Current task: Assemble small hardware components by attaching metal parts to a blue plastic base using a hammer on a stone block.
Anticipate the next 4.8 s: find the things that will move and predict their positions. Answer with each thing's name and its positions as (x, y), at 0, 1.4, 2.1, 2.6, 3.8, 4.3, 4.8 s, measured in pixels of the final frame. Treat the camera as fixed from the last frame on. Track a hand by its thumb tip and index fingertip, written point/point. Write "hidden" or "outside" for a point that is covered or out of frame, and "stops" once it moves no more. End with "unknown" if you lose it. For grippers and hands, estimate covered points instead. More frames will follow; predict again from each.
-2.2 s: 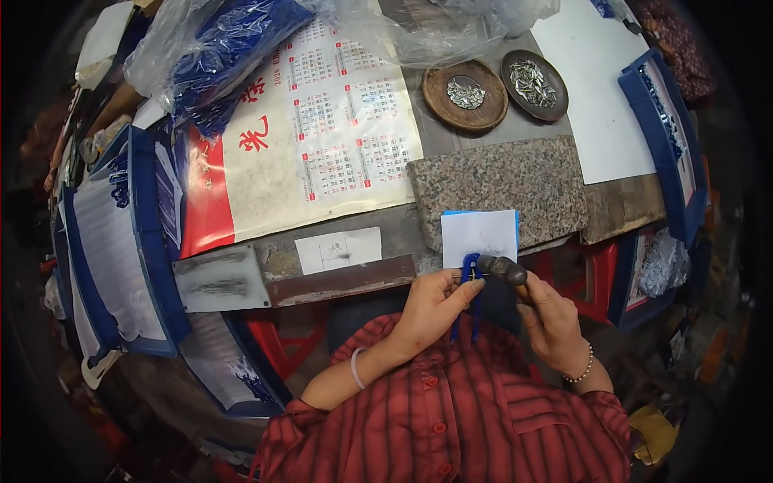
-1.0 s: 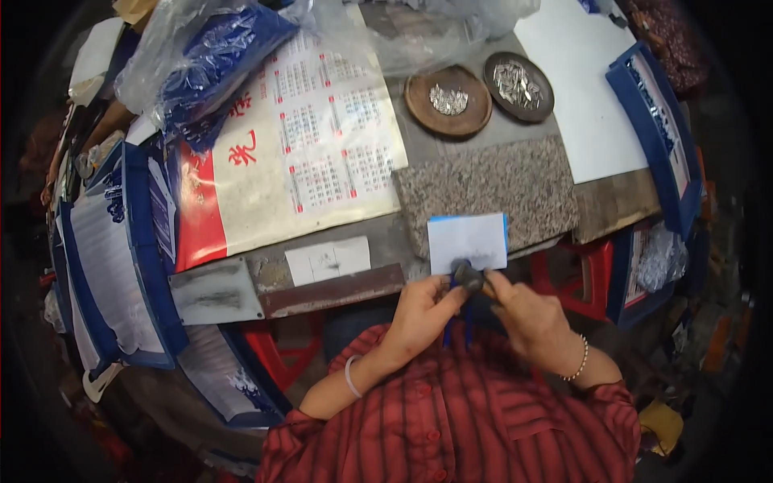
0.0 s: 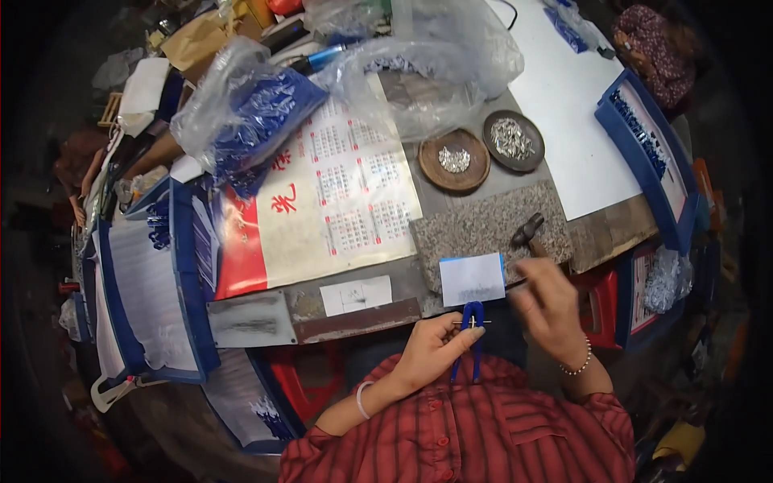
blue plastic drawing compass body: (471, 333) (382, 298) (408, 299) (413, 294) (390, 288) (360, 300) (354, 297)
left hand: (475, 333)/(471, 337) (353, 266)/(372, 276) (387, 272)/(399, 271) (397, 270)/(408, 263) (396, 288)/(412, 274) (366, 296)/(373, 278) (368, 292)/(378, 296)
right hand: (521, 291)/(517, 265) (405, 330)/(408, 334) (423, 324)/(429, 332) (426, 320)/(427, 327) (411, 330)/(408, 331) (414, 104)/(414, 99) (368, 107)/(367, 97)

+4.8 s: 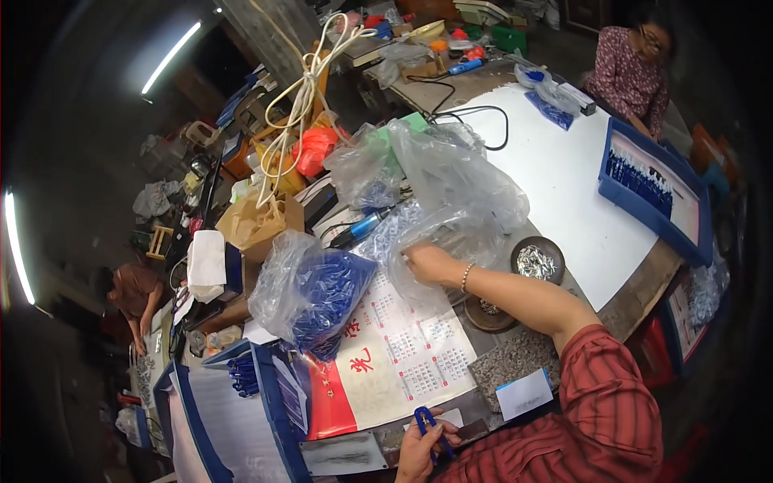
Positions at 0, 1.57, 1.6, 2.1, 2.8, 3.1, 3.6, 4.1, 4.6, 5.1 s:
blue plastic drawing compass body: (430, 430) (467, 445) (468, 446) (483, 444) (491, 443) (498, 427) (488, 419) (494, 428) (489, 449) (495, 444)
white plastic compass cap: hidden (477, 408) (479, 409) (486, 408) (490, 418) (498, 406) (488, 392) (493, 393) (487, 425) (500, 416)
left hand: (440, 424)/(448, 425) (472, 444)/(480, 425) (475, 445)/(483, 426) (489, 444)/(499, 426) (498, 442)/(510, 425) (501, 428)/(508, 412) (492, 422)/(495, 407) (500, 429)/(504, 416) (494, 446)/(500, 428) unknown
right hand: (409, 270)/(406, 259) (477, 393)/(472, 399) (478, 393)/(473, 400) (490, 391)/(477, 396) (494, 404)/(481, 409) (499, 386)/(489, 390) (489, 372)/(486, 377) (494, 366)/(492, 371) (485, 407)/(479, 417) (504, 396)/(497, 408)

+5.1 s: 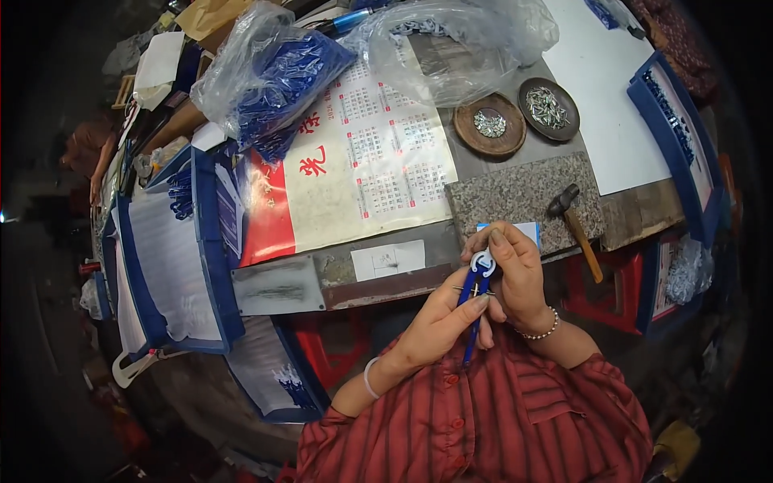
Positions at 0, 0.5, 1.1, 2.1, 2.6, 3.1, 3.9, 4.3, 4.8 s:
blue plastic drawing compass body: (466, 303) (475, 298) (475, 299) (474, 300) (473, 294) (473, 292) (461, 284) (470, 279) (469, 281)
white plastic compass cap: (483, 262) (486, 256) (481, 263) (482, 265) (480, 260) (482, 258) (467, 249) (477, 244) (479, 245)
right hand: (496, 233)/(481, 249) (498, 228)/(481, 241) (486, 233)/(475, 251) (492, 234)/(479, 253) (488, 229)/(477, 251) (490, 228)/(476, 246) (557, 113)/(558, 103) (562, 105)/(563, 100) (561, 95)/(568, 98)

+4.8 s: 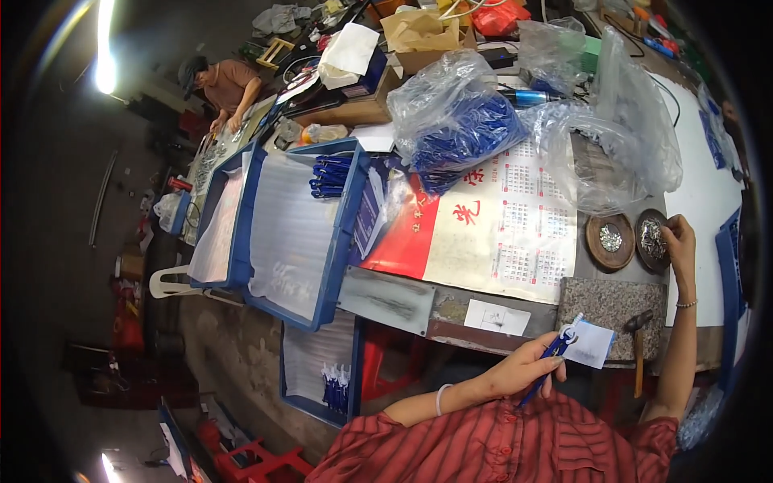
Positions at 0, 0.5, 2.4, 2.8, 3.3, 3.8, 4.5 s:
blue plastic drawing compass body: (550, 357) (544, 357) (549, 357) (556, 371) (558, 379) (558, 373) (555, 367)
white plastic compass cap: (569, 332) (561, 328) hidden (577, 354) (581, 352) (577, 349) (571, 342)
small metal pin: (665, 225) (614, 314) hidden hidden hidden hidden hidden
left hand: (560, 358)/(571, 347) (554, 357)/(564, 339) (548, 362)/(559, 331) (560, 377)/(571, 352) (568, 381)/(579, 371) (565, 375)/(574, 369) (563, 371)/(575, 350)
right hand: (666, 228)/(670, 232) (619, 317)/(621, 297) (568, 353)/(574, 343) (571, 368)/(584, 335) (579, 359)/(570, 348) (591, 335)/(573, 335) (658, 244)/(663, 233)

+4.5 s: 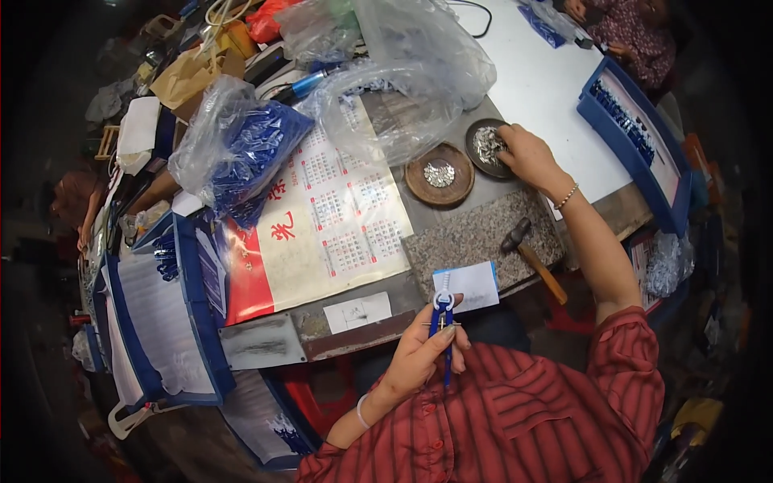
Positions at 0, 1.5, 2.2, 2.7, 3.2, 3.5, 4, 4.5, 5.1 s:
small metal pin: hidden (464, 289) (468, 284) (455, 303) (455, 300) (460, 299) (468, 286) (460, 294) hidden
right hand: (504, 148)/(505, 135) (469, 291)/(464, 283) (473, 280)/(469, 283) (464, 301)/(456, 291) (464, 299)/(452, 290) (467, 298)/(452, 293) (474, 283)/(466, 284) (463, 296)/(465, 294) (456, 309)/(458, 296)

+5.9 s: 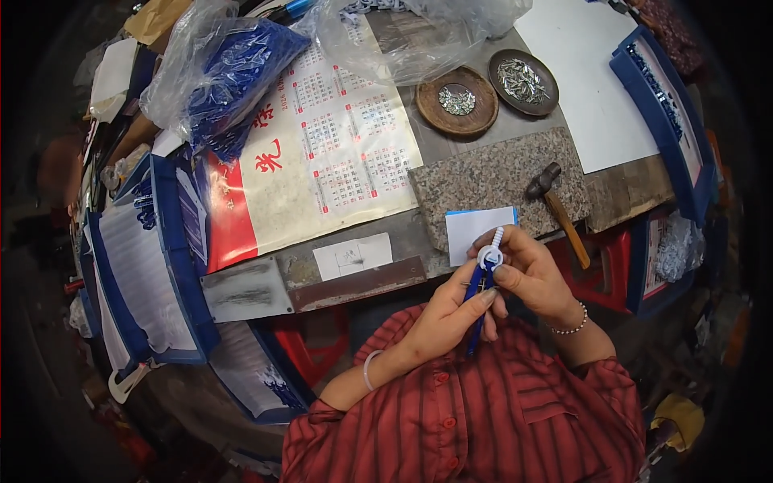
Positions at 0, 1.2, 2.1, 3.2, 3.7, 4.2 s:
hammer with wooden handle: (556, 206) (557, 199) (533, 220) (550, 196) stops
left hand: (490, 291)/(498, 264) (484, 277)/(496, 271) (486, 274)/(499, 268) (493, 297)/(500, 272) (488, 297)/(496, 277) (486, 303)/(495, 285)
right hand: (496, 266)/(483, 239) (570, 222)/(570, 188) (546, 240)/(539, 210) (490, 240)/(484, 257) (476, 282)/(471, 245) (495, 271)/(475, 246)

